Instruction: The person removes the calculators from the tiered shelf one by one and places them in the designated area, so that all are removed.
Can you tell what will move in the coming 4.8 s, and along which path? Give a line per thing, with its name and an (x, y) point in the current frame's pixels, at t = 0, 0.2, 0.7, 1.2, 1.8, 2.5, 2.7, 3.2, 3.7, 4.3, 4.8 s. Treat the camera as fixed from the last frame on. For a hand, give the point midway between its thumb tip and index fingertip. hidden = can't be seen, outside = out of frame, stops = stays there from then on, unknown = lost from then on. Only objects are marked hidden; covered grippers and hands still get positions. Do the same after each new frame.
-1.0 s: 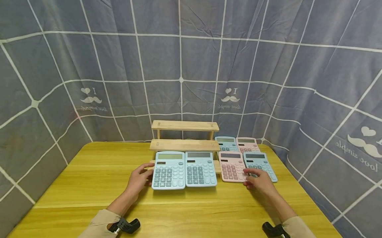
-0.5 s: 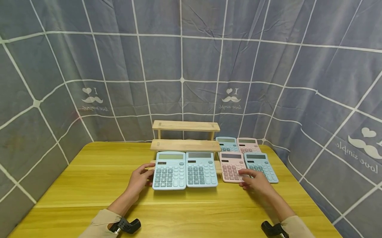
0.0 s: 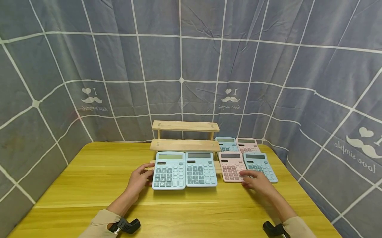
right hand: (240, 177) (240, 178) (241, 178) (242, 177) (257, 172) (272, 174) (271, 174) (269, 174) (270, 174) (261, 172) (249, 171)

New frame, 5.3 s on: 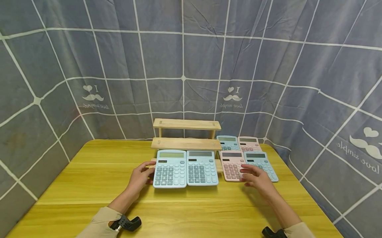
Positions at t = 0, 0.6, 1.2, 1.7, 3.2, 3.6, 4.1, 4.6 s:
light blue calculator: (202, 168) (202, 168) (202, 168) (202, 168) (202, 168) (203, 169) (205, 171) (213, 172)
right hand: (241, 169) (229, 171) (220, 172) (214, 174) (212, 178) (213, 179) (217, 180) (225, 182)

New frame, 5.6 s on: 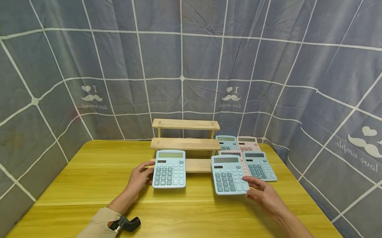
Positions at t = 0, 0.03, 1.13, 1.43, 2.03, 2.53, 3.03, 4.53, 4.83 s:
light blue calculator: (230, 175) (230, 175) (255, 178) (260, 179) (269, 183) (276, 188) stops
right hand: (243, 184) (243, 184) (268, 188) (274, 190) (284, 194) (290, 200) (292, 201) (287, 200) (289, 200)

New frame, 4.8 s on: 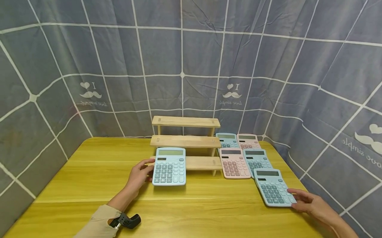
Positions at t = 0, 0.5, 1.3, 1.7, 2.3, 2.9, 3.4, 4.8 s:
right hand: (288, 198) (290, 197) (292, 196) (293, 195) (279, 184) (246, 174) (228, 170) (194, 169)

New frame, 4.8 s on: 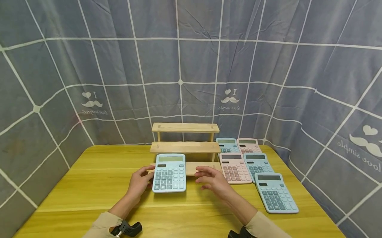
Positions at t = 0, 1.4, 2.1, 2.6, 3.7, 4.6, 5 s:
light blue calculator: (169, 173) (169, 173) (169, 172) (170, 173) (171, 173) (174, 172) (179, 170)
right hand: (194, 174) (180, 181) (178, 182) (179, 182) (180, 182) (184, 181) (190, 180)

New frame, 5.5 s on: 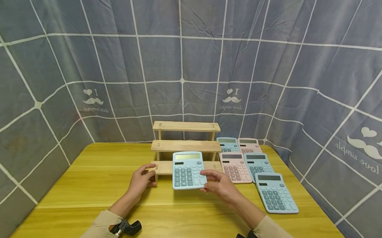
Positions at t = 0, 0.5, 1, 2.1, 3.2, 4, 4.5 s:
light blue calculator: (189, 170) (200, 171) (211, 172) (233, 181) (245, 191) stops
right hand: (200, 181) (211, 182) (222, 184) (245, 192) (258, 203) (259, 205) (260, 207)

